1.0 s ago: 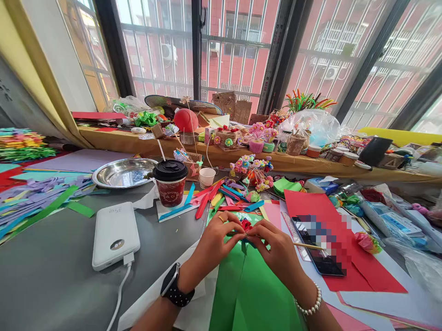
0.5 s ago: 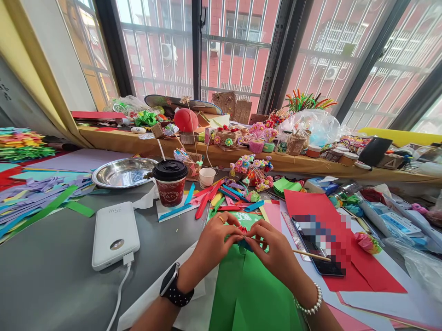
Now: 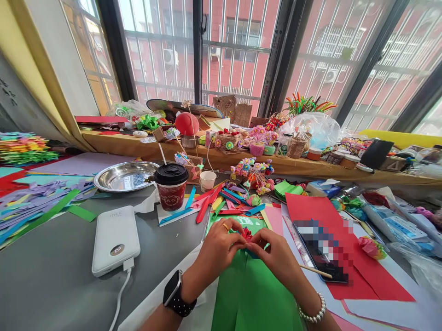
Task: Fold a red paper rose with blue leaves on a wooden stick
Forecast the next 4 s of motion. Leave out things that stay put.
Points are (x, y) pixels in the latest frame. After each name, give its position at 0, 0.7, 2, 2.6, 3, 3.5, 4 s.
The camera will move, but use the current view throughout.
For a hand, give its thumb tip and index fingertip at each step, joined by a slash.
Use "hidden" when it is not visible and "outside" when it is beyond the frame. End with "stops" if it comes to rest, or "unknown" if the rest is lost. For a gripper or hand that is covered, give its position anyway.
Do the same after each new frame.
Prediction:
red paper rose with blue and green leaves: (247, 238) (249, 223) (245, 230) stops
wooden stick: (294, 263) (284, 253) (273, 244) (269, 243) (270, 243) (275, 247) (271, 242)
left hand: (244, 242)/(248, 244) (230, 217)/(230, 207) (237, 223)/(242, 225) (241, 228)/(246, 229) stops
right hand: (246, 242)/(250, 248) (252, 234)/(254, 241) (252, 241)/(253, 242) (251, 243)/(253, 247) (251, 242)/(254, 247) (251, 248)/(263, 252) (249, 245)/(261, 248)

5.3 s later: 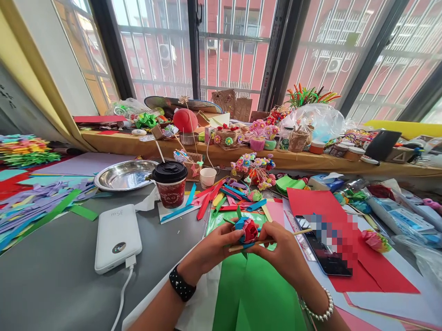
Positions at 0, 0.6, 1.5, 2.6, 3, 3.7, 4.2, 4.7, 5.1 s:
wooden stick: (271, 240) (271, 239) (277, 242) (273, 252) (274, 247) (282, 249) (286, 245) stops
left hand: (244, 231)/(246, 228) (244, 233)/(246, 225) (236, 221)/(245, 219) (239, 234)/(245, 228) (241, 228)/(242, 215) (247, 238)/(233, 198) (244, 248)/(248, 222) (247, 244)/(248, 216) (246, 246)/(246, 223)
right hand: (249, 244)/(263, 246) (249, 246)/(264, 247) (254, 240)/(256, 225) (252, 243)/(254, 237) (251, 247)/(251, 219) (255, 237)/(257, 224) (254, 248)/(252, 215) (252, 244)/(252, 217) (251, 246)/(251, 223)

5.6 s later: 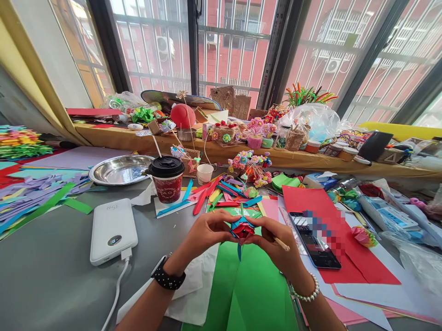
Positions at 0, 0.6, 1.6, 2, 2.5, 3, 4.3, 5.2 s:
red paper rose with blue and green leaves: (242, 229) (241, 227) (237, 235) (241, 230) (239, 229) (238, 229) (239, 244) (237, 246)
wooden stick: (277, 240) (274, 240) (263, 260) (263, 246) (261, 249) (262, 251) (260, 247) (259, 246)
left hand: (239, 239)/(242, 220) (239, 238)/(242, 216) (231, 212)/(233, 205) (239, 227)/(240, 226) (236, 226)/(236, 227) (236, 226)/(237, 225) (236, 232)/(238, 236) (241, 241)/(240, 235)
right hand: (245, 238)/(245, 222) (245, 233)/(245, 216) (244, 237)/(242, 236) (248, 229)/(247, 233) (246, 230)/(243, 229) (248, 230)/(244, 230) (244, 235)/(240, 231) (245, 233)/(245, 234)

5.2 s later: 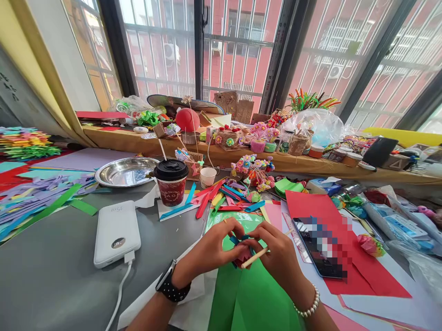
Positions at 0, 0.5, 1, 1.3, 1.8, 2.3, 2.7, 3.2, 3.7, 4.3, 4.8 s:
red paper rose with blue and green leaves: (241, 252) (241, 258) (240, 261) (240, 263) (240, 263) (240, 260) stops
wooden stick: (263, 252) (266, 250) (267, 253) stops
right hand: (249, 238)/(249, 239) (248, 241)/(251, 246) (245, 246)/(252, 248) (249, 251)/(249, 250) (250, 252)/(249, 251) (249, 248)/(249, 249) (249, 247)/(248, 247) (249, 244)/(247, 241) (249, 244)/(249, 244) stops

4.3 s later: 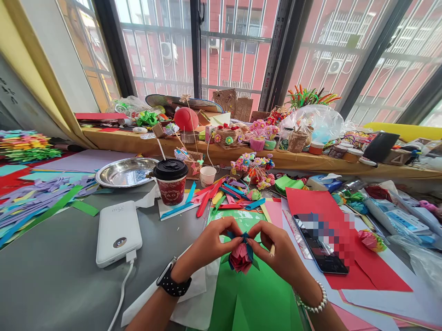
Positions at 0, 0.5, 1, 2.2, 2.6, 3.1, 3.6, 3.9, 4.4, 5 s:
red paper rose with blue and green leaves: (240, 255) (240, 256) (240, 259) (242, 234) (242, 234) (246, 232) (249, 231) (248, 232) (244, 227) (249, 240)
wooden stick: (272, 250) (271, 249) (268, 252) (274, 244) (269, 249) (271, 246) (281, 245) (276, 247) (272, 251) (287, 250)
left hand: (242, 239)/(240, 239) (242, 240)/(242, 240) (241, 242)/(238, 244) (248, 245)/(242, 219) (250, 243)/(241, 217) (252, 249)/(245, 213) (251, 246)/(248, 207) (252, 249)/(248, 207) (249, 238)/(242, 203) (225, 209)/(244, 217)
right hand: (250, 241)/(250, 241) (250, 243)/(249, 244) (249, 243)/(249, 243) (256, 231)/(249, 223) (256, 231)/(247, 225) (256, 231)/(250, 223) (262, 227)/(258, 222) (261, 228)/(255, 223) (261, 233)/(250, 212) (264, 232)/(254, 225)

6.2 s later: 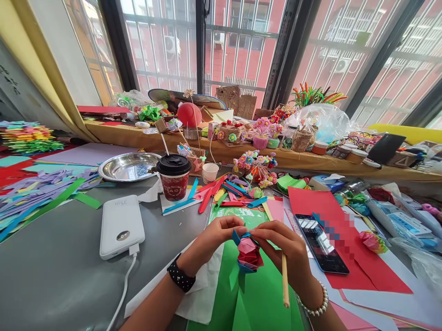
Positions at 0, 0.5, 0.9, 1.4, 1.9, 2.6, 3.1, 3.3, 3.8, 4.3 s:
red paper rose with blue and green leaves: (248, 251) (243, 250) (243, 248) (252, 224) (253, 226) (252, 227) (251, 227) (248, 226) (248, 219) (248, 218)
wooden stick: (284, 262) (278, 271) (278, 268) (291, 244) (288, 239) (284, 237) (275, 263) (267, 266) (268, 261) (267, 254)
left hand: (248, 230)/(244, 232) (247, 227)/(239, 231) (247, 226)/(240, 228) (244, 236)/(250, 235) (246, 247)/(256, 243) (248, 243)/(257, 241) (235, 213)/(243, 202) (237, 211)/(245, 202) (239, 214)/(243, 204) (242, 217)/(243, 214)
right hand: (258, 237)/(249, 235) (256, 242)/(250, 239) (256, 240)/(249, 237) (261, 229)/(261, 231) (258, 231)/(261, 237) (261, 227)/(262, 234) (257, 236)/(252, 237) (256, 236)/(248, 238) (252, 236)/(251, 233) (251, 234)/(250, 233)

